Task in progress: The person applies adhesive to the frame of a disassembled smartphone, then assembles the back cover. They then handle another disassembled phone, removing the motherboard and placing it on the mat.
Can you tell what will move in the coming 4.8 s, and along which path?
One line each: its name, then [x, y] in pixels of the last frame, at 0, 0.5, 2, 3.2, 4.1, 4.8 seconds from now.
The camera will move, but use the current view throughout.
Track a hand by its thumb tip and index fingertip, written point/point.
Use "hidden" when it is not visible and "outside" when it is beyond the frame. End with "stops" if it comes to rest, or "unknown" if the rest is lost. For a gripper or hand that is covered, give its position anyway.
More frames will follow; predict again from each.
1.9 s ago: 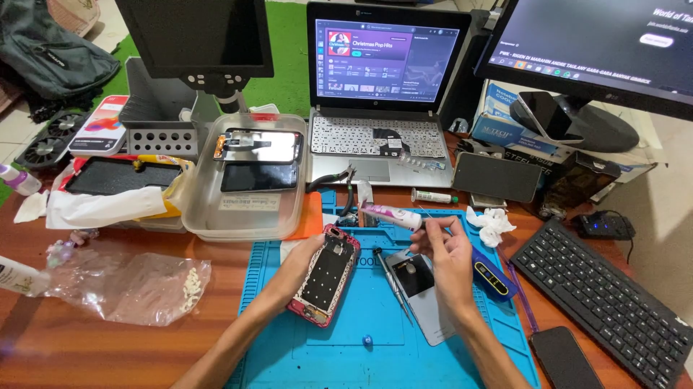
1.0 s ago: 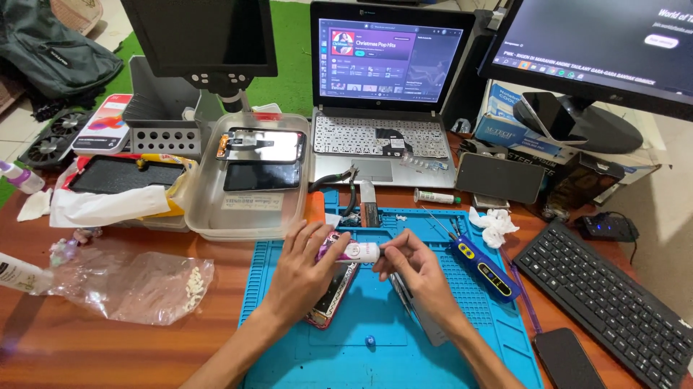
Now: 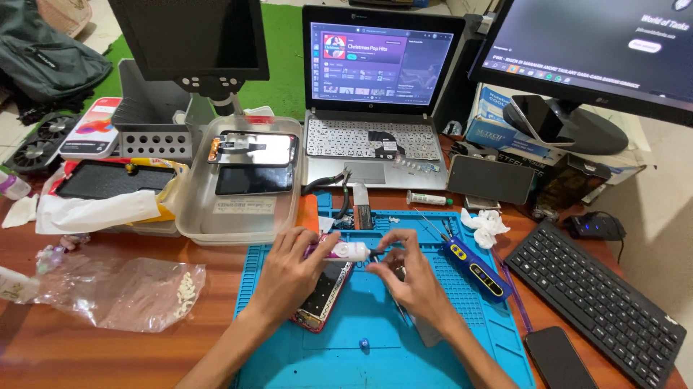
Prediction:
white and purple glue tube: [340, 252] [341, 254] [363, 238] [460, 226] [400, 244] [406, 242]
grey phone back cover: [426, 330] [426, 330] [426, 330] [426, 330] [342, 239] [341, 262]
left hand: [330, 258]/[335, 233] [331, 260]/[338, 233] [343, 250]/[363, 235] [411, 291]/[398, 235] [315, 225]/[350, 213] [321, 246]/[360, 231]
right hand: [370, 269]/[382, 243] [376, 259]/[370, 263] [353, 278]/[355, 240] [455, 226]/[468, 219] [394, 255]/[400, 222] [401, 251]/[401, 222]

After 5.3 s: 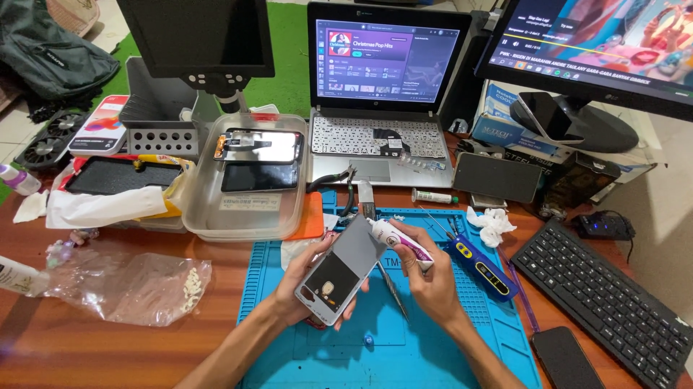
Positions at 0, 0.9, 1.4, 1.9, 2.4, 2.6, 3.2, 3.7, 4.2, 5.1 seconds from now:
grey phone back cover: [341, 269] [343, 275] [343, 273] [342, 273] [340, 270] [340, 269] [338, 267] [336, 264] [333, 260] [333, 257]
left hand: [329, 237]/[375, 267] [335, 242]/[376, 261] [334, 243]/[374, 262] [332, 241]/[373, 262] [330, 239]/[372, 264] [330, 238]/[372, 261] [327, 237]/[369, 248] [324, 236]/[368, 246] [319, 232]/[365, 240] [316, 219]/[351, 252]

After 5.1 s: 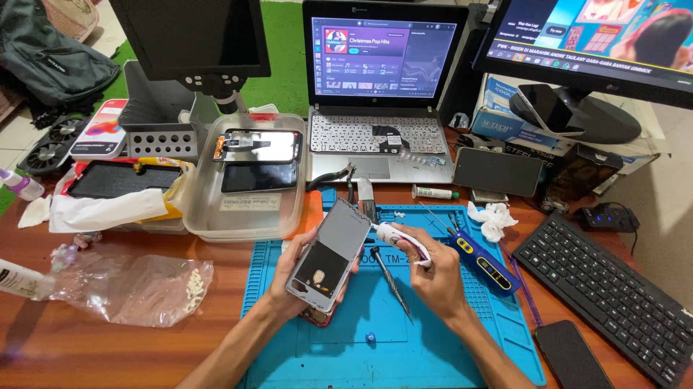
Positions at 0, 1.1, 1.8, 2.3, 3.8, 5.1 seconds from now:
white and purple glue tube: [402, 241] [375, 160] [367, 167] [377, 162] [405, 242] [396, 249]
left hand: [313, 217]/[349, 249] [302, 225]/[348, 225] [301, 227]/[343, 222] [301, 226]/[344, 223] [320, 235]/[345, 217] [322, 236]/[346, 216]
right hand: [402, 244]/[393, 233] [386, 185]/[379, 168] [375, 188]/[376, 166] [389, 187]/[384, 162] [397, 251]/[394, 230] [392, 257]/[388, 239]

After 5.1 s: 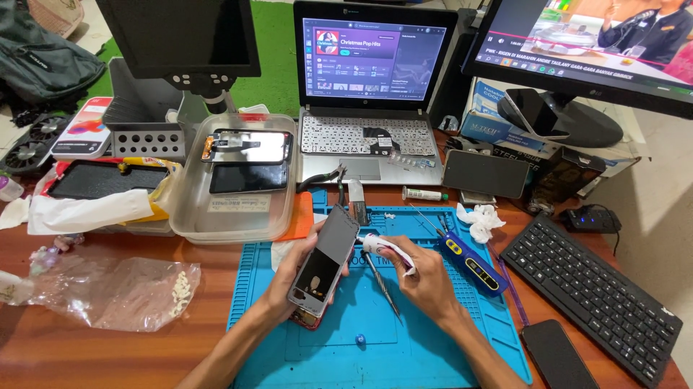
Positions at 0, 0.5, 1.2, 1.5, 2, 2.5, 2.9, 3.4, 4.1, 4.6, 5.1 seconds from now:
white and purple glue tube: [388, 251] [390, 252] [391, 251] [391, 252] [387, 253] [398, 253] [400, 256] [398, 260] [397, 263] [396, 266] [394, 269]
right hand: [383, 259]/[379, 241] [380, 257]/[379, 241] [379, 257]/[379, 237] [373, 262]/[374, 239] [380, 263]/[371, 241] [378, 259]/[382, 244] [381, 256]/[394, 264] [379, 261]/[392, 270] [378, 264]/[390, 272] [378, 266]/[387, 273] [375, 269]/[386, 277]

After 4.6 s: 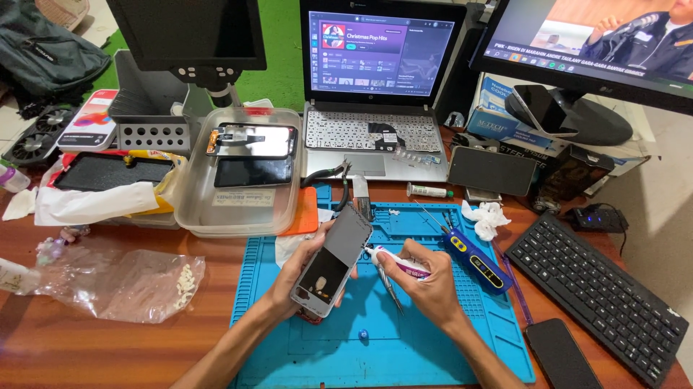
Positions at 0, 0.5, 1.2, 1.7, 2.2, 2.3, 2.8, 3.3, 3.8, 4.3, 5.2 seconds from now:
white and purple glue tube: [401, 264] [398, 266] [393, 270] [394, 269] [394, 273] [394, 273] [393, 276] [388, 280] stops
left hand: [322, 237]/[349, 222] [320, 236]/[348, 221] [320, 237]/[347, 219] [320, 237]/[344, 218] [320, 236]/[346, 218] [320, 237]/[343, 217] [320, 237]/[342, 215] stops
right hand: [382, 264]/[391, 270] [379, 266]/[390, 275] [375, 271]/[387, 279] [374, 270]/[392, 268] [374, 273]/[393, 273] [373, 271]/[392, 273] [372, 273]/[392, 277] [369, 278]/[389, 286] [366, 281]/[386, 290] [364, 283]/[383, 285] [367, 280]/[378, 275]

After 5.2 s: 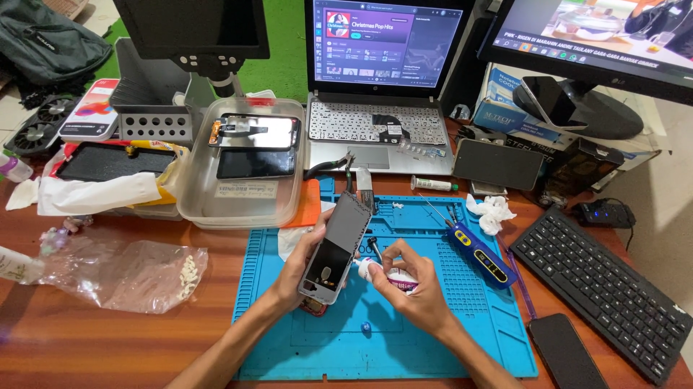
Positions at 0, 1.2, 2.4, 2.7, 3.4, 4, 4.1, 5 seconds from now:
white and purple glue tube: [389, 277] [383, 286] [378, 294] [378, 294] [376, 297] [374, 299] stops
left hand: [322, 229]/[341, 206] [320, 227]/[338, 204] [315, 223]/[337, 205] [314, 223]/[333, 202] [307, 222]/[322, 201] [307, 222]/[324, 201] [308, 224]/[324, 201] [313, 223]/[329, 203]
right hand: [369, 275]/[381, 270] [366, 283]/[376, 280] [358, 292]/[368, 288] [357, 291]/[373, 292] [356, 295]/[370, 294] stops

